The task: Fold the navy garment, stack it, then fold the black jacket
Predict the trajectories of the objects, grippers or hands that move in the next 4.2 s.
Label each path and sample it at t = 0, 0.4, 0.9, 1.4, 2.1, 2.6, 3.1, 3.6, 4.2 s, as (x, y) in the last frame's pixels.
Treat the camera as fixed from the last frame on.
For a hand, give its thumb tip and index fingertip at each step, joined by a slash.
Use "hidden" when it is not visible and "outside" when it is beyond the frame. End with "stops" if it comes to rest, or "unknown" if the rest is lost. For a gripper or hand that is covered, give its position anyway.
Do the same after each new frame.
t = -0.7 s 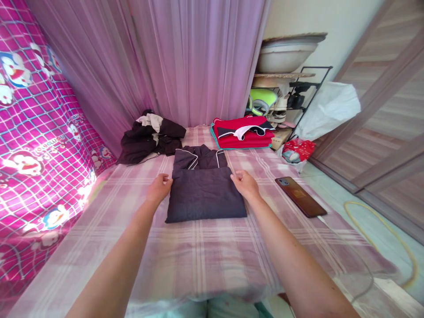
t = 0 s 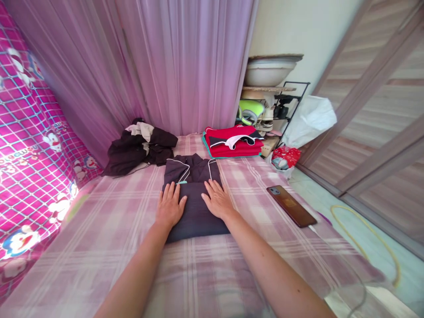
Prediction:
left hand: (184, 196)/(179, 184) (182, 197)/(177, 186) (182, 195)/(179, 186) (192, 195)/(188, 184) (185, 197)/(181, 186) (175, 205)/(177, 195) (167, 211)/(172, 206) (167, 211)/(172, 206) (164, 214)/(167, 211)
right hand: (203, 193)/(205, 181) (189, 192)/(191, 181) (210, 192)/(211, 183) (210, 192)/(212, 183) (211, 201)/(211, 190) (211, 201)/(210, 191) (214, 206)/(212, 195) (214, 206)/(211, 195) (219, 204)/(214, 197)

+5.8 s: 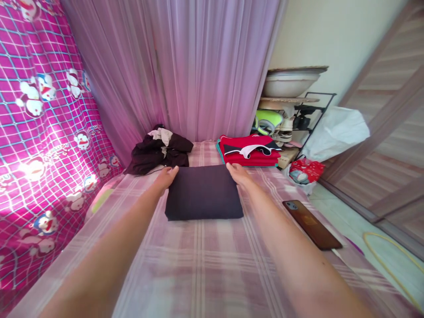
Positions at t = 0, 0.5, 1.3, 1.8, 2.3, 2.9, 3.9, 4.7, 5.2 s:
navy garment with white piping: (203, 192) (204, 196) (204, 200) (202, 200) (202, 199) (201, 200) (202, 200) (198, 198) (201, 202)
left hand: (179, 167)/(175, 169) (197, 179)/(199, 176) (192, 189)/(188, 180) (182, 193)/(183, 184) (181, 193)/(183, 186) (181, 192)/(184, 186) (181, 192)/(183, 187) (180, 187)/(182, 183) (196, 184)/(194, 178)
right hand: (225, 164)/(226, 164) (204, 169)/(202, 164) (219, 188)/(220, 182) (220, 190)/(220, 184) (222, 190)/(222, 184) (222, 191)/(222, 185) (222, 190)/(222, 184) (216, 184)/(213, 178) (202, 185)/(205, 179)

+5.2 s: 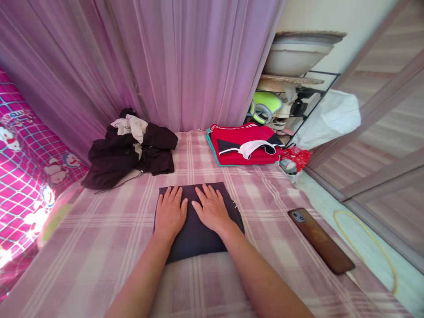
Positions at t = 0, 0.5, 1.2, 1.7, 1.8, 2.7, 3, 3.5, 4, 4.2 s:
navy garment with white piping: (194, 223) (199, 219) (200, 220) (202, 221) (202, 220) stops
left hand: (185, 199)/(181, 188) (188, 204)/(183, 190) (192, 209)/(190, 197) (194, 228)/(192, 210) (188, 234)/(187, 214) (164, 260)/(169, 236) (156, 256)/(165, 241) (152, 243)/(153, 240) (159, 243)/(155, 252) (159, 243)/(157, 249)
right hand: (193, 201)/(196, 188) (211, 203)/(211, 191) (208, 210)/(207, 200) (224, 221)/(220, 207) (226, 222)/(221, 208) (238, 247)/(231, 225) (241, 241)/(233, 232) (244, 229)/(243, 230) (235, 233)/(238, 237) (239, 231)/(240, 227)

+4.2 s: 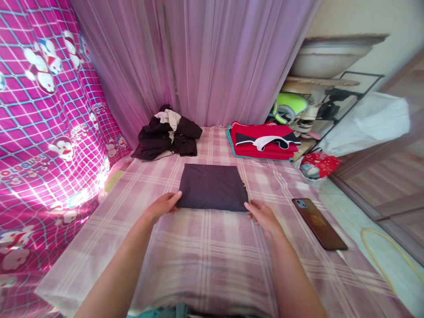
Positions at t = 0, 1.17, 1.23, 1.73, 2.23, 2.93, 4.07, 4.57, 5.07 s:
navy garment with white piping: (212, 186) (221, 145) (228, 133) (264, 131) stops
black and white jacket: (167, 135) (167, 135) (167, 135) (167, 135) (167, 135) (166, 134) (171, 157) (183, 161) (187, 163)
left hand: (184, 192)/(180, 201) (199, 152)/(194, 148) (206, 140)/(201, 136) (248, 136)/(242, 132) (248, 137)/(239, 128) (190, 150)/(186, 145) (158, 144)/(146, 132) (137, 165)/(139, 162) (143, 168)/(144, 169)
right hand: (243, 203)/(245, 202) (250, 157)/(245, 148) (259, 144)/(254, 136) (291, 137)/(295, 132) (291, 138)/(296, 133) (240, 172)/(237, 166) (198, 157)/(203, 141) (248, 164)/(247, 166) (242, 150)/(252, 137)

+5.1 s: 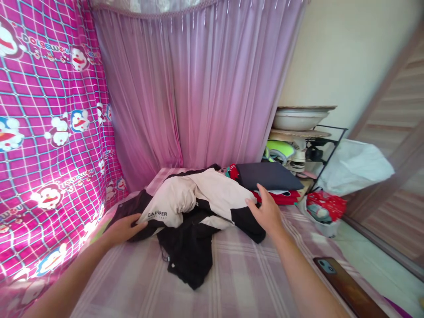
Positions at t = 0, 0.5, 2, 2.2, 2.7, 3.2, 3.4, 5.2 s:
black and white jacket: (192, 215) (189, 214) (196, 221) (196, 224) (193, 228) (201, 232) (200, 234) (214, 270)
left hand: (144, 220)/(145, 220) (175, 186)/(169, 183) (175, 238)/(186, 233) (179, 253)/(193, 252) (185, 276)/(200, 276) (176, 202)/(176, 191) (172, 201)/(166, 193) (181, 219)/(184, 219)
right hand: (248, 199)/(255, 184) (250, 243)/(238, 245) (283, 224)/(290, 204) (255, 207)/(253, 190) (265, 221)/(256, 220) (268, 213)/(273, 217) (227, 191)/(228, 183) (292, 226)/(287, 227)

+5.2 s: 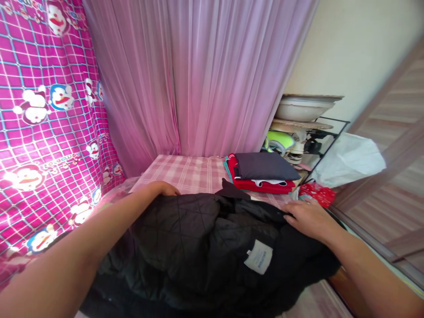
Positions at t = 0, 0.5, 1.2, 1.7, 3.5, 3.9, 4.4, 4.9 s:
black and white jacket: (209, 252) (208, 231) (193, 227) (195, 223) (202, 219) (202, 221) (193, 226) (193, 224)
left hand: (179, 205)/(181, 205) (169, 157)/(167, 156) (149, 192)/(149, 191) (133, 236)/(129, 240) (149, 171)/(147, 169) (172, 202)/(173, 196) (175, 225)/(175, 211) (174, 224)/(174, 212)
right hand: (286, 214)/(281, 215) (286, 168)/(285, 170) (250, 200)/(249, 202) (254, 252)/(251, 252) (292, 206)/(292, 208) (259, 191)/(255, 189) (209, 175)/(206, 171) (195, 174)/(196, 177)

